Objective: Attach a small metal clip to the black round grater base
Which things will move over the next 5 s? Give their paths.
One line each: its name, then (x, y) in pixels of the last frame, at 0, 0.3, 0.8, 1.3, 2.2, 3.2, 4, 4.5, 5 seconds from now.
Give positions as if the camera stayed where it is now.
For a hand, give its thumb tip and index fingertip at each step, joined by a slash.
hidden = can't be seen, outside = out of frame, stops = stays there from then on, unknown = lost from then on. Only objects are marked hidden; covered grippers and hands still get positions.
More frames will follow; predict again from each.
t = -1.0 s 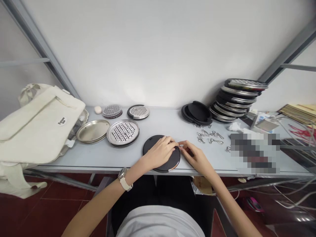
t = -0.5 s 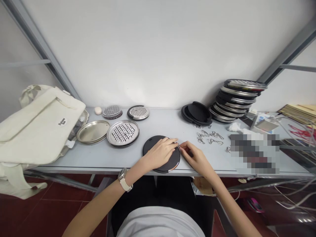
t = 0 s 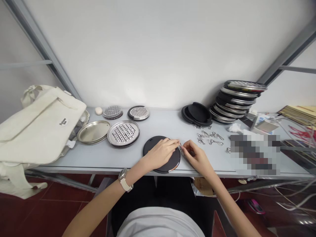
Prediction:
right hand: (182, 148)/(183, 151) (182, 148)/(182, 151) (181, 148)/(184, 156) (179, 147)/(181, 156) (181, 150)/(183, 157) stops

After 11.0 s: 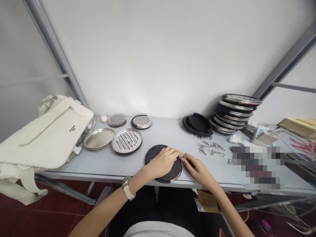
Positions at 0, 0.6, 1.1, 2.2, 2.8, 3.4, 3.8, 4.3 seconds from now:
right hand: (183, 159)/(185, 166) (182, 159)/(184, 165) (183, 159)/(184, 165) (181, 155)/(180, 161) (182, 157)/(181, 162) (181, 157)/(177, 158) (182, 159)/(179, 160) (182, 159)/(180, 162)

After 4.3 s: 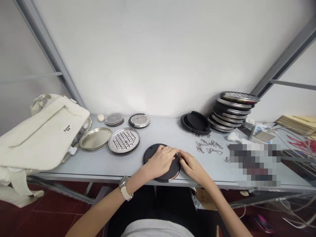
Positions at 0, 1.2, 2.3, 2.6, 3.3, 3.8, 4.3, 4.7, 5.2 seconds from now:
right hand: (180, 158)/(178, 161) (178, 155)/(178, 162) (178, 154)/(180, 162) (179, 156)/(183, 164) (179, 156)/(183, 164) (181, 154)/(186, 162) (178, 155)/(179, 162) (179, 157)/(181, 163) (179, 155)/(182, 163)

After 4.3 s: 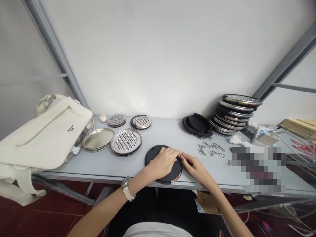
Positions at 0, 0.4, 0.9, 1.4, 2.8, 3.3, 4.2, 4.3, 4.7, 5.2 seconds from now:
right hand: (180, 157)/(181, 164) (181, 159)/(183, 165) (181, 157)/(184, 165) (182, 156)/(187, 165) (182, 156)/(184, 163) (181, 157)/(183, 165) (183, 161)/(186, 165) stops

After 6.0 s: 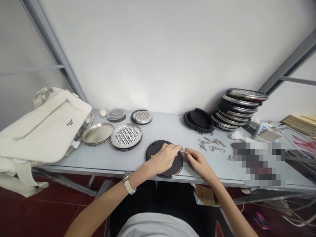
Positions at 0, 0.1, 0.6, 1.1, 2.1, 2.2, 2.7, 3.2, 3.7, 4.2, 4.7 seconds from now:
right hand: (185, 152)/(191, 160) (184, 152)/(189, 161) (182, 153)/(183, 162) (181, 154)/(181, 161) (182, 154)/(182, 161) (182, 154)/(182, 161) (182, 154)/(183, 161) (185, 152)/(191, 161) (181, 153)/(183, 161) stops

